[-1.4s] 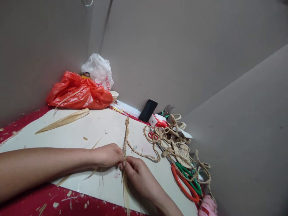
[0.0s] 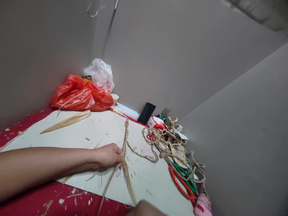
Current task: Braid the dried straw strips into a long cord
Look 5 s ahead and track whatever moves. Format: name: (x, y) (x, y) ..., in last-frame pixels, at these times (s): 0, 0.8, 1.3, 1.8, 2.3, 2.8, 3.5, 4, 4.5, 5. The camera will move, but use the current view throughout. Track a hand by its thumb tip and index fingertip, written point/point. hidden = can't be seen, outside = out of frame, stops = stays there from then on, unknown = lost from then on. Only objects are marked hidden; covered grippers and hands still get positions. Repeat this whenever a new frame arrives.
left hand: (126, 161)/(123, 166) (122, 160)/(120, 166) (116, 172)/(118, 168) (127, 199)/(124, 204) (126, 162)/(125, 168) (126, 161)/(121, 168) (125, 164)/(120, 168) (131, 163)/(124, 167) (128, 163)/(125, 171) (113, 178)/(116, 174)
right hand: (128, 192)/(124, 198) (124, 155)/(127, 167) (125, 156)/(131, 172) (127, 158)/(128, 166) (127, 158)/(127, 167) (125, 163)/(125, 172) (120, 172)/(117, 184) (140, 151)/(136, 159) (126, 157)/(130, 172) (126, 159)/(130, 175)

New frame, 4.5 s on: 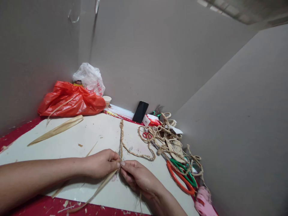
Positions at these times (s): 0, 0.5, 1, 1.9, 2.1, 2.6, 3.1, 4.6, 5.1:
left hand: (123, 167)/(120, 175) (109, 184)/(112, 180) (120, 171)/(117, 176) (120, 167)/(118, 177) (118, 168)/(114, 173) (120, 169)/(115, 176) (124, 168)/(119, 175) (106, 206)/(111, 200) (103, 160)/(99, 161)
right hand: (120, 161)/(125, 176) (120, 162)/(126, 179) (123, 164)/(124, 172) (119, 169)/(118, 182) (121, 170)/(125, 183) (115, 177)/(114, 191) (136, 154)/(136, 170) (117, 168)/(117, 177) (119, 166)/(118, 176)

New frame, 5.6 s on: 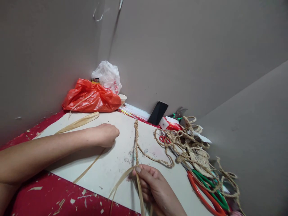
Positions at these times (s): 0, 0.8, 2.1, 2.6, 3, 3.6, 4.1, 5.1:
thin straw strip: (90, 166) hidden (113, 172) (130, 187) (110, 196) hidden hidden hidden
left hand: (112, 141)/(112, 140) (124, 137)/(120, 140) (135, 162)/(128, 160) (135, 170)/(128, 168) (136, 171)/(132, 163) (136, 166)/(131, 169) (136, 168)/(132, 171) (137, 171)/(132, 169)
right hand: (135, 165)/(134, 175) (136, 165)/(134, 175) (137, 166)/(135, 171) (138, 164)/(137, 171) (137, 162)/(136, 173) (133, 165)/(134, 176) (133, 170)/(133, 181) (128, 189)/(131, 206)

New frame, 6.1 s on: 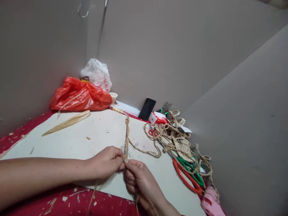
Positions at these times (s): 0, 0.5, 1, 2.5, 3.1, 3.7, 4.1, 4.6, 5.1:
left hand: (124, 163)/(123, 169) (124, 168)/(124, 170) (125, 158)/(126, 163) (123, 164)/(119, 170) (129, 162)/(124, 171) (126, 165)/(120, 168) (121, 164)/(118, 172) (125, 209)/(118, 211) (83, 117)/(81, 114)
right hand: (125, 157)/(124, 169) (122, 159)/(127, 173) (125, 161)/(124, 168) (119, 171)/(121, 185) (128, 154)/(123, 161) (123, 159)/(129, 172) (123, 161)/(127, 174) (123, 162)/(123, 171) (123, 163)/(121, 171)

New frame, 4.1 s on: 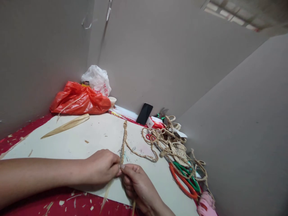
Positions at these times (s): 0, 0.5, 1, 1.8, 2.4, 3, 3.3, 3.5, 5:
braided straw cord: (123, 144) (123, 144) (123, 144) (123, 145) (123, 144) (123, 145) (125, 146) (126, 147) (130, 145)
wide dried corn husk: (67, 125) (67, 125) (68, 127) (88, 139) (90, 161) (90, 161) (90, 161) (94, 158) (96, 181)
thin straw strip: (68, 105) (68, 105) (68, 105) (68, 105) (65, 105) (94, 117) (102, 133) hidden hidden
left hand: (119, 167)/(116, 175) (122, 213)/(115, 215) (83, 120)/(80, 118) (102, 138)/(101, 138) (87, 102)/(87, 97) (99, 114)/(98, 115) (105, 140)/(104, 138) (111, 149)/(107, 148) (119, 161)/(118, 157)
right hand: (121, 164)/(125, 178) (121, 165)/(120, 174) (120, 166)/(119, 175) (121, 164)/(119, 172) (121, 164)/(119, 173) (121, 164)/(119, 172) (121, 163)/(118, 171) (122, 163)/(119, 170) (124, 159)/(126, 170)

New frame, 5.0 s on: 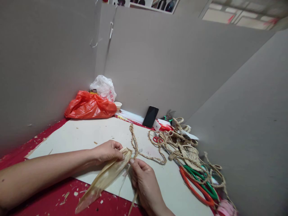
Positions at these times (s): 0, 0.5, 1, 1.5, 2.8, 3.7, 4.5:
braided straw cord: (135, 145) (134, 144) (136, 145) (133, 144) stops
wide dried corn husk: (106, 176) (103, 180) (95, 134) (68, 128) stops
narrow corn husk strip: hidden hidden (118, 165) (114, 173) (101, 168) (100, 166) hidden
left hand: (126, 159)/(125, 156) (127, 164)/(125, 157) (113, 117)/(111, 113) (122, 142)/(119, 146) (131, 156)/(127, 158) (127, 164)/(127, 158) (128, 160)/(126, 159)
right hand: (130, 157)/(132, 168) (128, 160)/(127, 164) (130, 158)/(135, 168) (128, 161)/(130, 168) (128, 161)/(127, 167) (128, 162)/(127, 169) (128, 159)/(126, 171)

